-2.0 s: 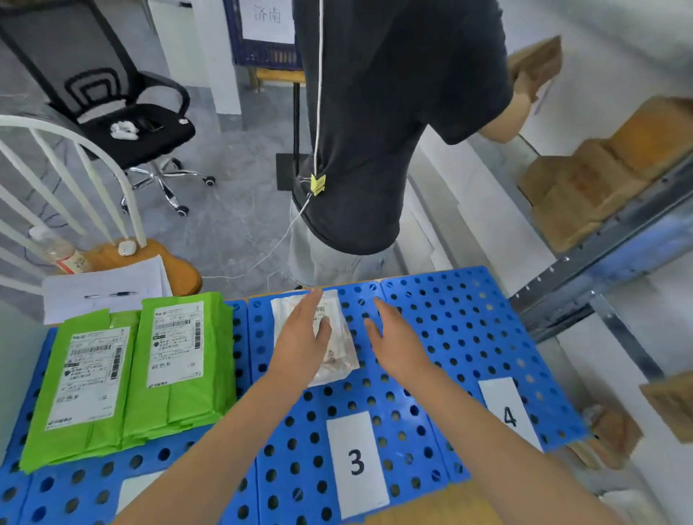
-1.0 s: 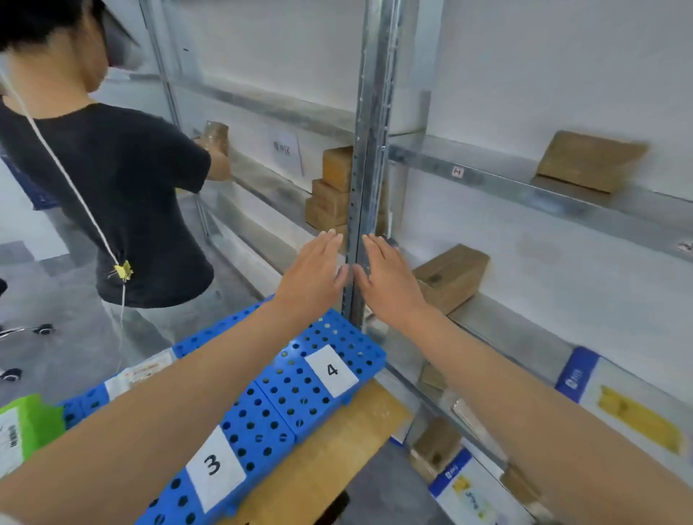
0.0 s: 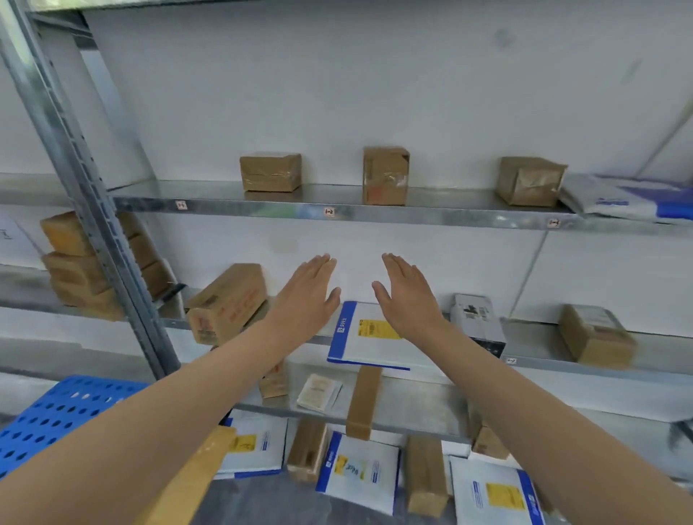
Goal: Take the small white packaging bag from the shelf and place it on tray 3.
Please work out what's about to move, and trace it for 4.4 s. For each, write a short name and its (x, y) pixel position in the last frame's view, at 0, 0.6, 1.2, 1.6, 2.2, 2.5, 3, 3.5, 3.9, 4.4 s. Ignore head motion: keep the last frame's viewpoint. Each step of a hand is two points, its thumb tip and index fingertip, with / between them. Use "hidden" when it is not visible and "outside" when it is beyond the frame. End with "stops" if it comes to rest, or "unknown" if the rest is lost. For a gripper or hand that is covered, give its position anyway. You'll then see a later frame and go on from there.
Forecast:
small white bag with yellowish label: (318, 393) (318, 393) (318, 393) (318, 393) (318, 393) (318, 393) (318, 393) (321, 394) (325, 404) (308, 405)
left hand: (338, 282)/(332, 251) (366, 297)/(362, 268) (312, 351)/(310, 328) (292, 369)/(288, 349) (282, 370)/(281, 355) (289, 379)/(288, 378) (305, 379)/(303, 376) (307, 386)/(305, 385) (311, 396)/(307, 395) (294, 392)/(295, 397)
right hand: (376, 281)/(386, 255) (398, 293)/(410, 267) (324, 324)/(333, 301) (301, 359)/(309, 339) (294, 380)/(301, 363) (306, 384)/(315, 375) (317, 387)/(326, 380) (327, 393)/(335, 390) (330, 403)/(334, 400) (312, 397)/(319, 395)

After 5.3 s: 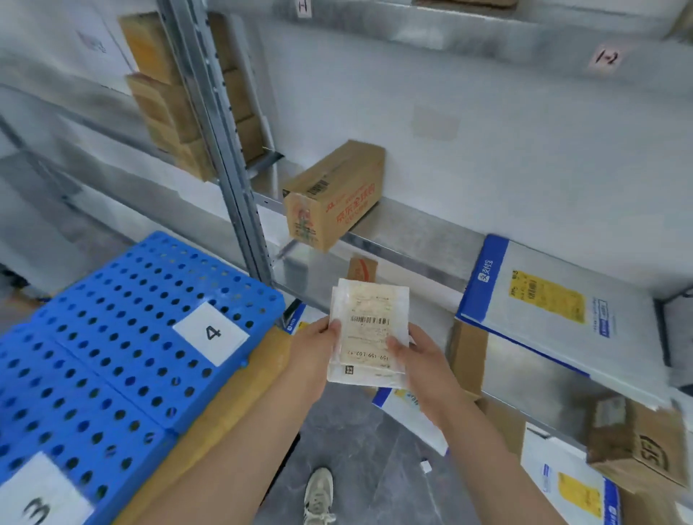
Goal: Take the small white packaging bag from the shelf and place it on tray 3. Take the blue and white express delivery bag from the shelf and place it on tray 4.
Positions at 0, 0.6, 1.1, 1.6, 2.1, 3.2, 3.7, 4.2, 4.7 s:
small white bag with yellowish label: (369, 331) (199, 356) outside outside outside outside outside stops
left hand: (338, 323)/(349, 321) (145, 379)/(173, 362) outside outside outside outside outside outside outside
right hand: (387, 340)/(383, 325) (239, 361)/(232, 329) outside outside outside outside outside outside outside

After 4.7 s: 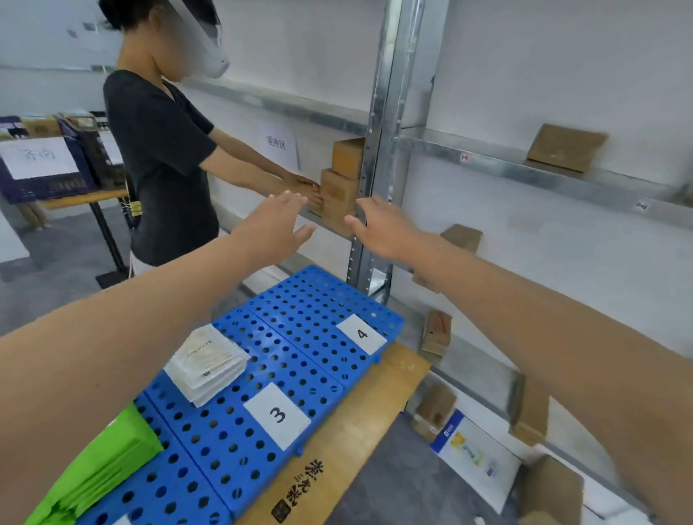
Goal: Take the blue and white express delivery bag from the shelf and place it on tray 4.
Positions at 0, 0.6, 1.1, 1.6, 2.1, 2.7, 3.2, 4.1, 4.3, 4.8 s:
left hand: (314, 222)/(304, 193) (476, 316)/(461, 277) outside outside unknown
right hand: (347, 218)/(361, 209) (518, 325)/(522, 304) outside unknown

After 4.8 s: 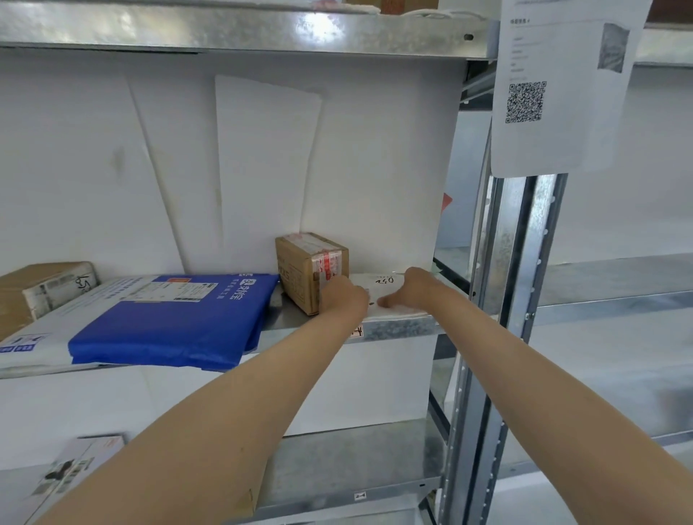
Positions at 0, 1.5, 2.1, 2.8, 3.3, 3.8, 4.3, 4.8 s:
small white bag marked 032: (381, 294) (177, 413) outside hidden hidden hidden hidden hidden
left hand: (351, 289)/(346, 290) (89, 433)/(90, 408) unknown
right hand: (377, 301)/(402, 296) (228, 398)/(232, 360) outside unknown

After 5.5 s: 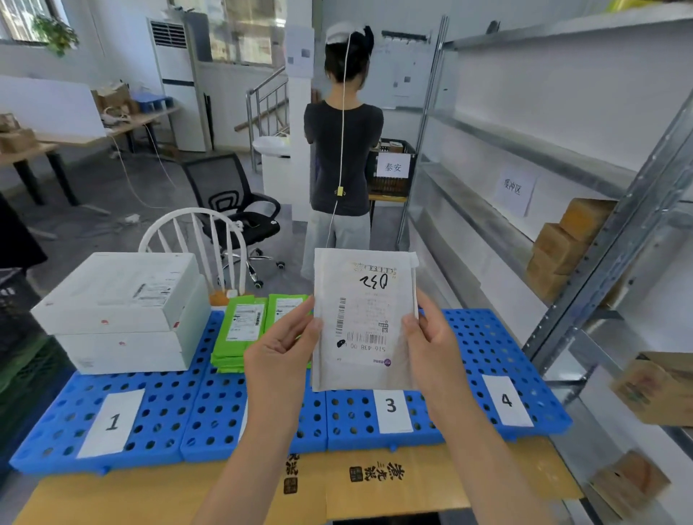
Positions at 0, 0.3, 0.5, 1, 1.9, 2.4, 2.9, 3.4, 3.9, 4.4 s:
small white bag marked 032: (365, 319) (343, 317) (340, 309) (361, 266) (365, 303) (361, 324) (366, 324) (366, 324) (366, 324) hidden
left hand: (320, 326)/(314, 299) (298, 321)/(292, 296) (297, 312)/(293, 290) (333, 264)/(328, 249) (347, 300)/(347, 289) (346, 318)/(342, 309) (350, 301)/(346, 293) (363, 264)/(360, 252) (418, 269)/(415, 248) (651, 315)/(649, 284)
right hand: (406, 314)/(401, 285) (378, 310)/(372, 283) (374, 301)/(368, 275) (391, 259)/(384, 238) (386, 291)/(379, 279) (381, 312)/(381, 302) (390, 305)/(394, 298) (392, 271)/(395, 258) (457, 279)/(468, 257) outside

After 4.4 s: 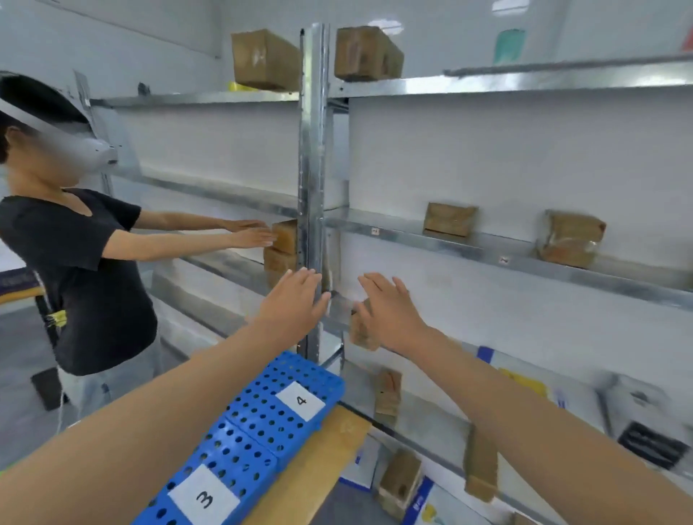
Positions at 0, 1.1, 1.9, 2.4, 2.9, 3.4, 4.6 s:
left hand: (328, 290)/(320, 272) outside outside outside outside outside outside
right hand: (357, 297)/(359, 272) outside outside outside outside outside outside

